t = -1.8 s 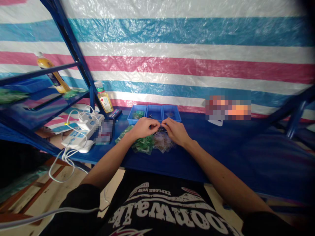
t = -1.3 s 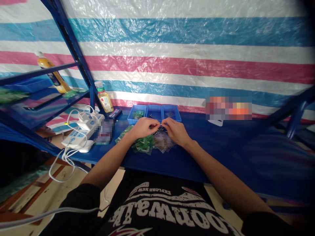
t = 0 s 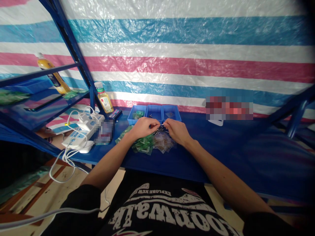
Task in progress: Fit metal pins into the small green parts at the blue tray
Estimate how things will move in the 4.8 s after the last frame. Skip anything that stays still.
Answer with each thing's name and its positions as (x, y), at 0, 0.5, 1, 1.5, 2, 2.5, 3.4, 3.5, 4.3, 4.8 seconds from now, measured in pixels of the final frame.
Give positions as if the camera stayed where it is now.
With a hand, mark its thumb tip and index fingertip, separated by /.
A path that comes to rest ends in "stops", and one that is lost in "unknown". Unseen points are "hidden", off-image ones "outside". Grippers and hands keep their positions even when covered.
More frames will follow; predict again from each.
small metal pin: hidden hidden hidden hidden hidden hidden hidden (166, 130) (161, 123) (160, 124)
left hand: (158, 126)/(158, 128) (158, 126)/(159, 127) (158, 125)/(159, 127) (158, 124)/(158, 125) (159, 127)/(159, 128) (158, 123)/(158, 123) (157, 121)/(158, 120) (158, 123)/(159, 122) (159, 126)/(160, 126) (159, 126)/(160, 127)
right hand: (164, 124)/(164, 127) (165, 125)/(163, 125) (166, 123)/(166, 127) (165, 125)/(164, 125) (163, 126)/(161, 127) (167, 122)/(164, 122) (169, 131)/(170, 132) (169, 129)/(169, 131) (163, 126)/(160, 126) (162, 125)/(161, 127)

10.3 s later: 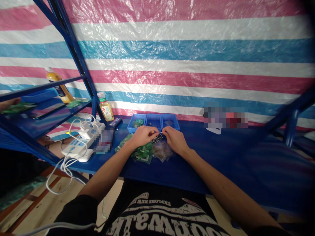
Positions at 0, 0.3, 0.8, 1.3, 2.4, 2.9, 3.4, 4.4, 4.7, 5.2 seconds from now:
left hand: (158, 134)/(158, 135) (158, 133)/(157, 133) (156, 130)/(155, 131) (154, 130)/(156, 128) (159, 135)/(160, 135) stops
right hand: (164, 132)/(163, 134) (164, 132)/(162, 131) (165, 131)/(163, 131) (163, 139)/(164, 140) (162, 135)/(162, 136) stops

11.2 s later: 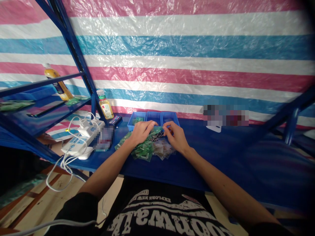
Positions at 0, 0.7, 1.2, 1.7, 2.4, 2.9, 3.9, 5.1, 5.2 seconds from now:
small green plastic bag: (157, 130) (162, 126) (162, 126) (163, 126) (162, 124) (162, 126) (161, 125) (139, 120) (139, 120)
left hand: (154, 123)/(157, 127) (160, 130)/(154, 133) (159, 129)/(155, 130) (160, 131)/(157, 131) (158, 128)/(157, 128) (157, 128)/(159, 126) (157, 126)/(157, 129) (137, 115)/(134, 108) (137, 115)/(134, 107)
right hand: (164, 128)/(163, 129) (162, 130)/(164, 132) (162, 129)/(165, 134) (165, 127)/(168, 132) (168, 124)/(170, 120) (167, 124)/(165, 123) (166, 124)/(164, 126) (160, 135)/(160, 137) (161, 134)/(161, 136)

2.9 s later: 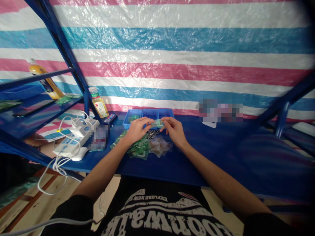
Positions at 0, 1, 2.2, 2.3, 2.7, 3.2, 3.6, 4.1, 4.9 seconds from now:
small green plastic bag: (158, 123) (157, 123) (134, 119) stops
left hand: (153, 125)/(155, 123) (153, 124)/(153, 127) (132, 113)/(129, 105) (133, 113)/(129, 105) (151, 125)/(153, 125) (154, 129)/(156, 130) stops
right hand: (163, 121)/(161, 121) (162, 121)/(160, 123) (156, 133)/(156, 134) (157, 132)/(157, 134) (159, 133)/(156, 131) (159, 134)/(157, 134) (160, 134)/(159, 134) (160, 134)/(159, 134) (161, 134)/(161, 134)

